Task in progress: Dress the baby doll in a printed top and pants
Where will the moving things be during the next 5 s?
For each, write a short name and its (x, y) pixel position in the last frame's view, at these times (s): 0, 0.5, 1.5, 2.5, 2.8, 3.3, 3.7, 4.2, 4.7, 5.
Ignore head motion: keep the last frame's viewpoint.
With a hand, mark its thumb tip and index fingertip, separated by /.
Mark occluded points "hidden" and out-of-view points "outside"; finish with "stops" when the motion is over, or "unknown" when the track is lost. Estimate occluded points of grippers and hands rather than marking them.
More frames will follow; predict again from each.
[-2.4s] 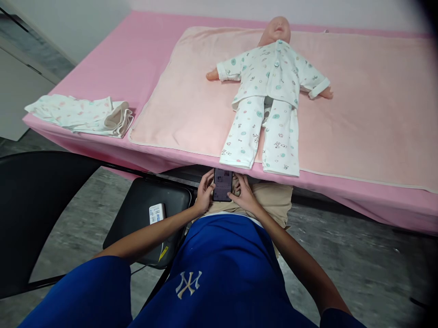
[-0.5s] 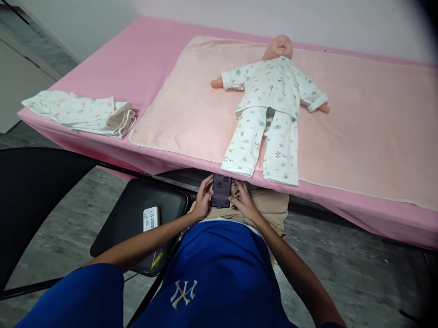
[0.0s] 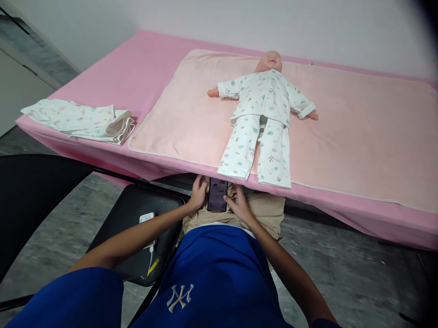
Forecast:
left hand: (209, 178)/(209, 176) (213, 172)/(209, 179) (213, 171)/(211, 174) (211, 187)/(211, 179) (213, 186)/(211, 181) (209, 183)/(211, 181) (210, 180)/(209, 183) (212, 173)/(210, 180) stops
right hand: (226, 196)/(229, 186) (226, 197)/(229, 184) (218, 210)/(229, 182) (218, 195)/(228, 184) (224, 193)/(229, 186) (228, 199)/(227, 200) (225, 198)/(227, 202) (224, 200)/(227, 202) (223, 208)/(228, 202) (222, 210)/(227, 202)

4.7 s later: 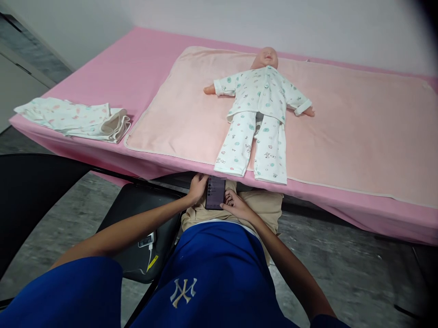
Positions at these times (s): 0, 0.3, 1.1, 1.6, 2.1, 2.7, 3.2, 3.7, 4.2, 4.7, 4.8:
left hand: (210, 172)/(208, 177) (211, 173)/(208, 178) (210, 177)/(209, 179) (209, 185)/(209, 178) (208, 189)/(209, 183) (212, 190)/(210, 182) (213, 190)/(210, 182) (214, 191)/(210, 183) stops
right hand: (220, 206)/(225, 199) (220, 207)/(225, 199) (226, 179)/(226, 178) (222, 195)/(228, 178) (223, 193)/(229, 178) (220, 193)/(228, 178) (217, 194)/(229, 177) (223, 187)/(228, 177) stops

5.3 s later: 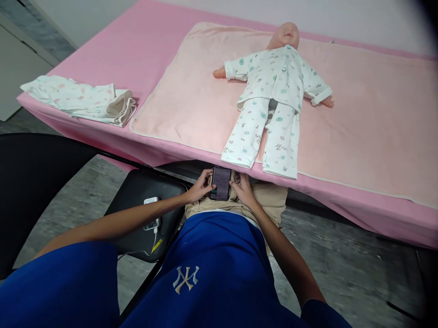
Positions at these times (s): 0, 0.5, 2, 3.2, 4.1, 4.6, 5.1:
right hand: (230, 181)/(233, 171) (232, 182)/(232, 172) (230, 185)/(233, 169) (228, 187)/(233, 169) (230, 170)/(232, 163) (232, 169)/(232, 164) (231, 186)/(232, 173)

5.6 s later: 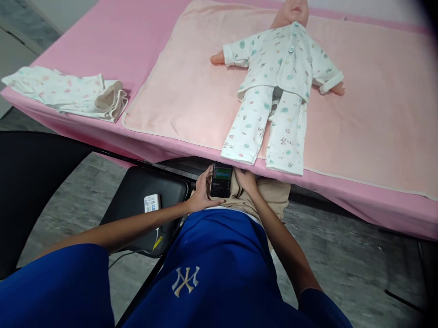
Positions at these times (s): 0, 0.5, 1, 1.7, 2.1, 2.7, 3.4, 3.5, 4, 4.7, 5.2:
right hand: (233, 163)/(232, 158) (231, 159)/(234, 152) (231, 164)/(230, 161) (220, 179)/(228, 166) (223, 178)/(228, 167) (223, 191)/(231, 165) (224, 162)/(229, 153) (223, 161)/(230, 151) (220, 159)/(230, 149) (231, 173)/(233, 173) (222, 180)/(229, 169)

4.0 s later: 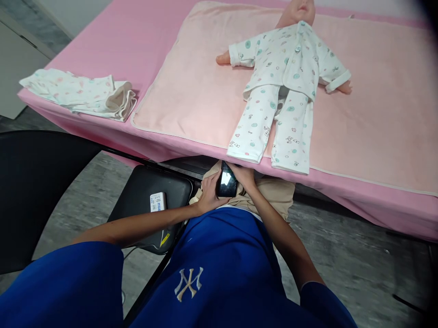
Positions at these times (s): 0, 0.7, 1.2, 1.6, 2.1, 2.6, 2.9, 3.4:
right hand: (225, 158)/(234, 148) (236, 172)/(238, 172) (227, 179)/(234, 168) (231, 175)/(233, 168) (235, 180)/(236, 171) (235, 179)/(236, 171) (235, 181)/(237, 171) (236, 169)/(238, 172)

